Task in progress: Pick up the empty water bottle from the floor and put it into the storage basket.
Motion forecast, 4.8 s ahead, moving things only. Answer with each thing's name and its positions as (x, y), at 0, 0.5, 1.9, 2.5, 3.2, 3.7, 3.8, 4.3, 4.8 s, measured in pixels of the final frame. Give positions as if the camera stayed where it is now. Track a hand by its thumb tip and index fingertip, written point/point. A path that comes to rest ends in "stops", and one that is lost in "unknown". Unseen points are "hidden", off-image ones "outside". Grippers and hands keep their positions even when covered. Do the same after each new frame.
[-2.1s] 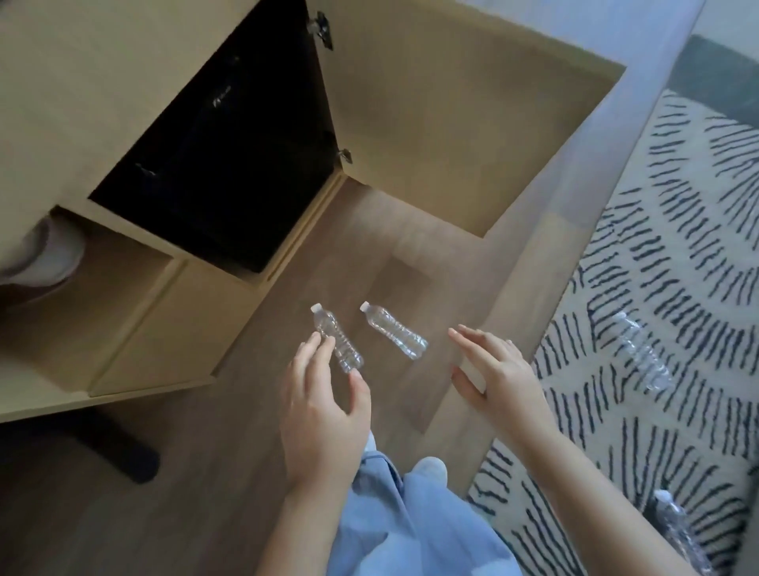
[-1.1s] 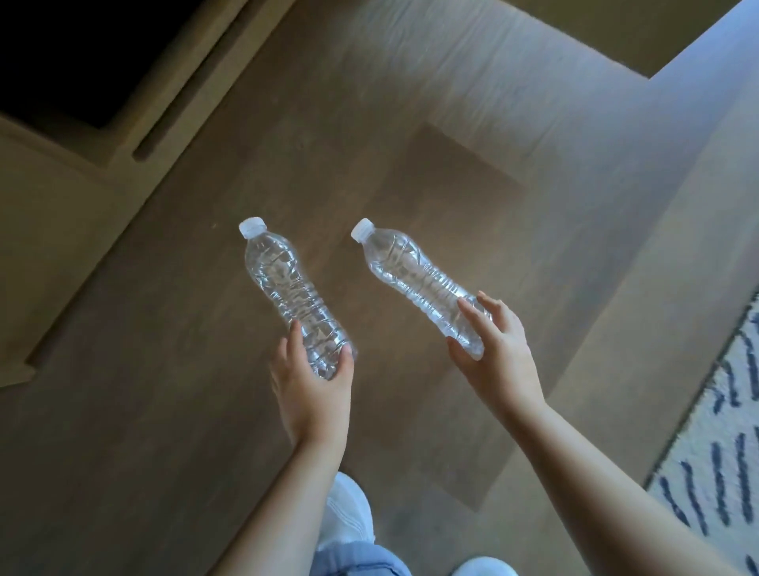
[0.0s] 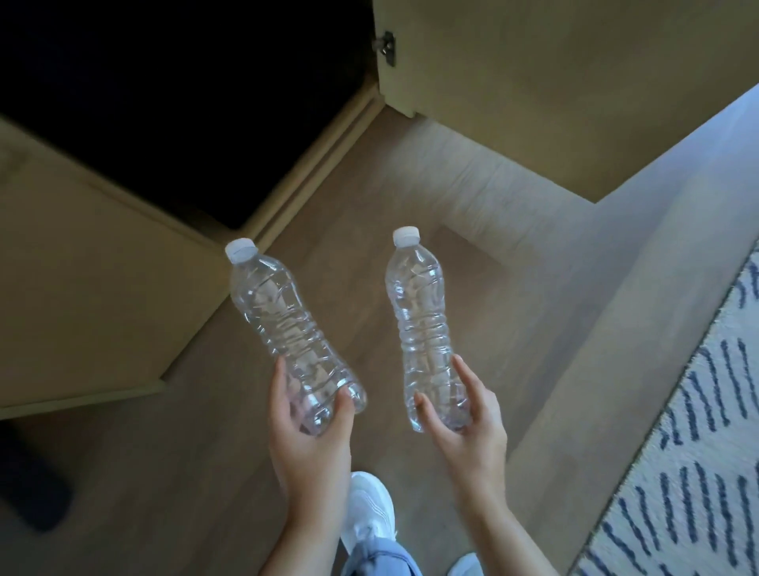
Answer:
clear empty water bottle with white cap: (294, 337) (98, 306) hidden hidden hidden hidden hidden hidden hidden
left hand: (345, 390)/(286, 351) (274, 515)/outside unknown
right hand: (414, 400)/(450, 357) (666, 485)/outside unknown

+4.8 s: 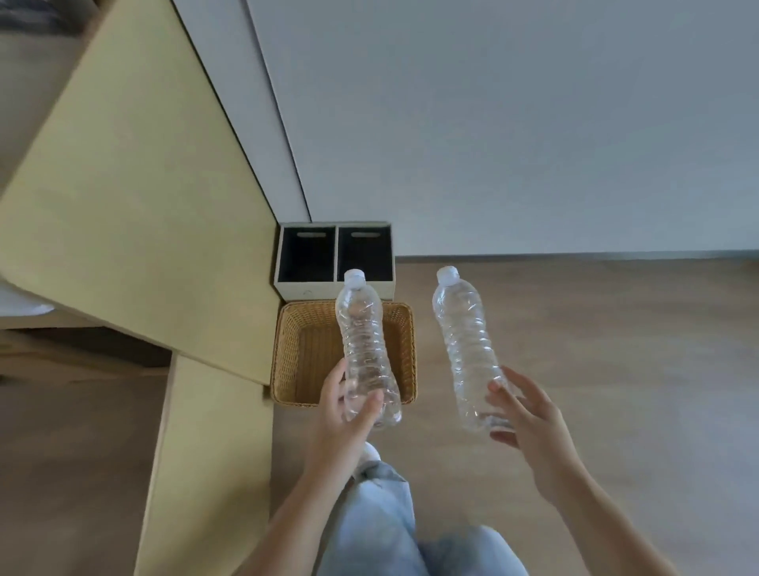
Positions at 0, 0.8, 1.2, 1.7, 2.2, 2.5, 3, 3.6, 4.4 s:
clear empty water bottle with white cap: (366, 349) (336, 351) (346, 365) (360, 355) stops
clear empty water bottle with white cap: (470, 349) (378, 345) (372, 358) (378, 351) stops
left hand: (382, 388)/(353, 354) (344, 352)/(327, 361) (353, 371)/(340, 371) (367, 371)/(355, 364) (364, 374)/(353, 369) (356, 368)/(348, 361) (340, 349)/(334, 340) (322, 347)/(316, 347) (303, 317)/(288, 316)
right hand: (487, 382)/(489, 365) (385, 350)/(386, 350) (376, 368)/(385, 364) (378, 366)/(386, 361) (382, 368)/(387, 362) (377, 357)/(377, 351) (372, 315)/(373, 312) (401, 309)/(401, 300) (397, 243)/(382, 227)

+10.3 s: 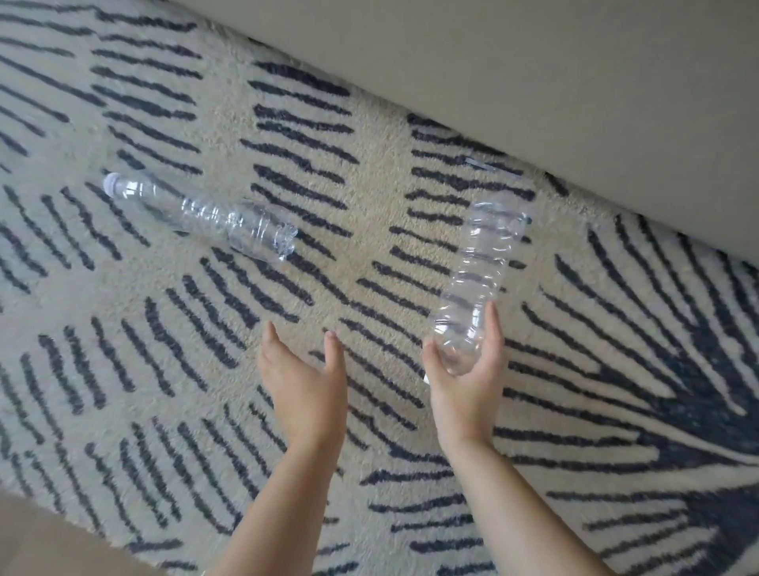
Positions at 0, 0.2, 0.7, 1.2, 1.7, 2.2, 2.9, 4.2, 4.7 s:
clear empty water bottle with white cap: (203, 215) (203, 215) (185, 211) (182, 243) hidden hidden hidden hidden hidden
clear empty water bottle with white cap: (477, 279) (414, 262) (362, 217) (335, 220) hidden hidden hidden hidden hidden
left hand: (332, 329)/(266, 318) (314, 285)/(246, 295) (264, 192)/(217, 243) (246, 266)/(198, 285) unknown
right hand: (425, 338)/(490, 296) (382, 331)/(430, 278) (346, 286)/(380, 231) (316, 297)/(351, 225) unknown

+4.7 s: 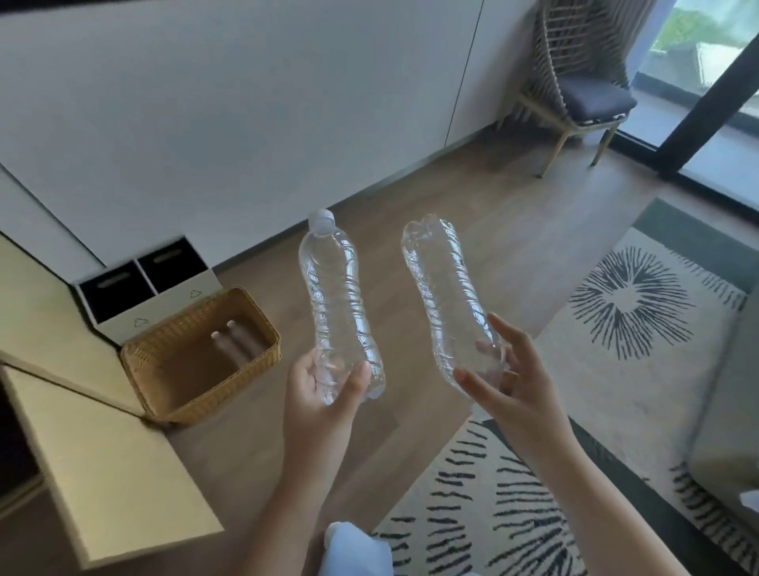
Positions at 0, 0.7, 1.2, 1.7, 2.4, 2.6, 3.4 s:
clear empty water bottle with white cap: (339, 306) (191, 241) (91, 252) (78, 275) (167, 353) (177, 365) (186, 372)
clear empty water bottle with white cap: (451, 311) (280, 197) (162, 197) (136, 253) (208, 339) (209, 351) (210, 364)
left hand: (369, 369)/(328, 342) (224, 248)/(198, 272) (116, 246)/(105, 279) (98, 277)/(80, 292) (185, 360)/(167, 369) (194, 372)/(176, 380) (204, 383)/(187, 387)
right hand: (457, 383)/(485, 313) (299, 230)/(298, 188) (178, 218)/(177, 189) (139, 266)/(155, 251) (208, 351)/(216, 337) (212, 363)/(217, 349) (213, 379)/(224, 366)

